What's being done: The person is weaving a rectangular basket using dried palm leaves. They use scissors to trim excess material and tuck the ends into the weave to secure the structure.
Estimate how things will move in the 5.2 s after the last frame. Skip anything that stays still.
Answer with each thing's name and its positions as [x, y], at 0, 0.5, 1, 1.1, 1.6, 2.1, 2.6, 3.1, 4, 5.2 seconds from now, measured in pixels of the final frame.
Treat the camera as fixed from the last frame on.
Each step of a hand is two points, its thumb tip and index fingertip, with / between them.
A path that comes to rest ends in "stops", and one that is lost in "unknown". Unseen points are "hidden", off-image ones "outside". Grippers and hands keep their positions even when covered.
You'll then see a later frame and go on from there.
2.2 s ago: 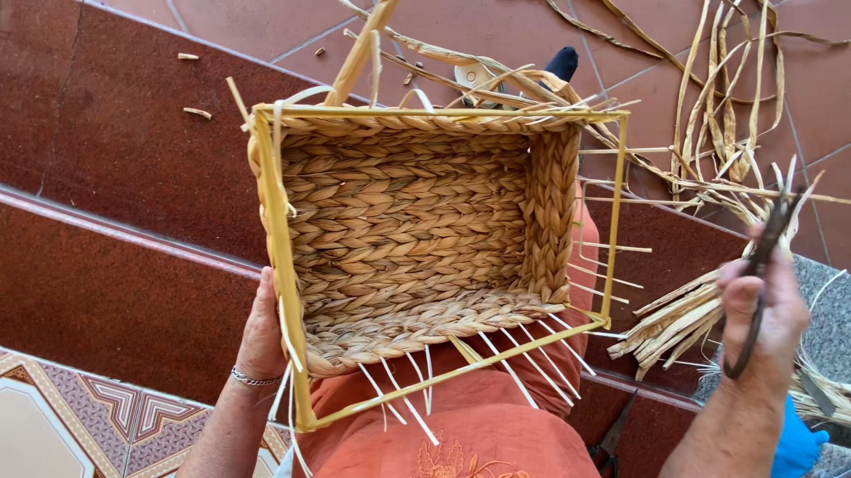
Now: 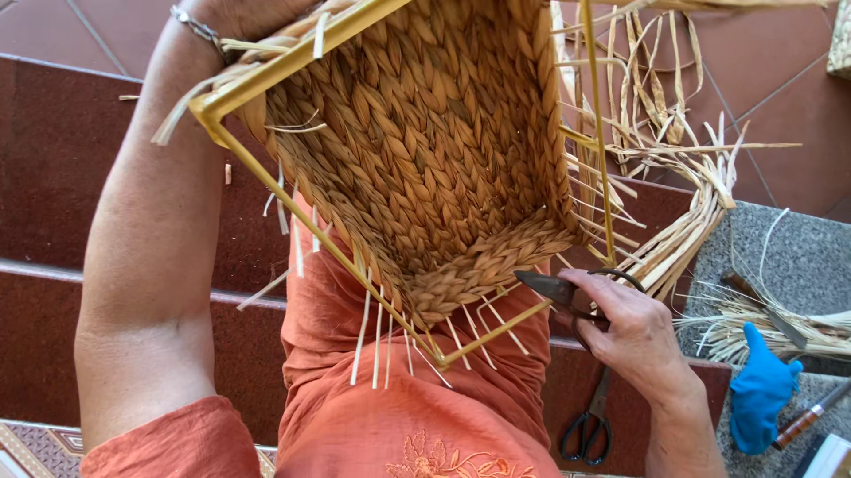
rectangular woven basket: hidden hidden [472, 160] [472, 157] [407, 163] [377, 217] [395, 226] [395, 242] [398, 252] [404, 251]
black metal scissors: [580, 297] [541, 338] [515, 324] [507, 316] [418, 338] [264, 407] [385, 245] [328, 271] [314, 293] [324, 287]
right hand: [581, 319]/[569, 273] [513, 339]/[535, 304] [490, 326]/[516, 301] [486, 318]/[512, 294] [407, 356]/[417, 314] [262, 449]/[247, 384] [402, 268]/[360, 223] [352, 285]/[308, 267] [333, 300]/[295, 289] [346, 302]/[304, 284]

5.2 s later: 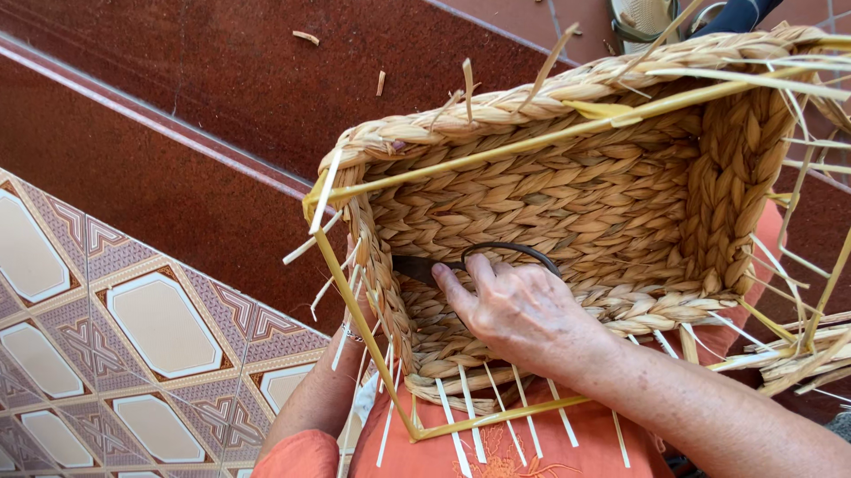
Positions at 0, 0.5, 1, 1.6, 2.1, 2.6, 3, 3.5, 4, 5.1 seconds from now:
rectangular woven basket: [545, 219] [556, 212] [543, 227] [545, 228] [549, 224] [563, 222] [547, 230] [524, 230] [522, 229] hidden
black metal scissors: [463, 274] [555, 270] [594, 327] [577, 322] [586, 326] [593, 379] [660, 327] [642, 319] [624, 310] [645, 313]
left hand: [368, 264]/[359, 232] [376, 251]/[367, 228] [366, 249]/[374, 229] [364, 248]/[377, 229] [369, 246]/[384, 225] [371, 245]/[389, 225] [356, 260]/[388, 246] [354, 261]/[394, 253] [357, 266]/[392, 246] unknown
right hand: [483, 299]/[442, 262] [564, 305]/[537, 252] [592, 352]/[573, 305] [574, 346]/[556, 299] [588, 347]/[568, 307] [630, 441]/[577, 348] [661, 362]/[642, 289] [638, 349]/[615, 286] [615, 333]/[602, 282] [638, 340]/[630, 285]

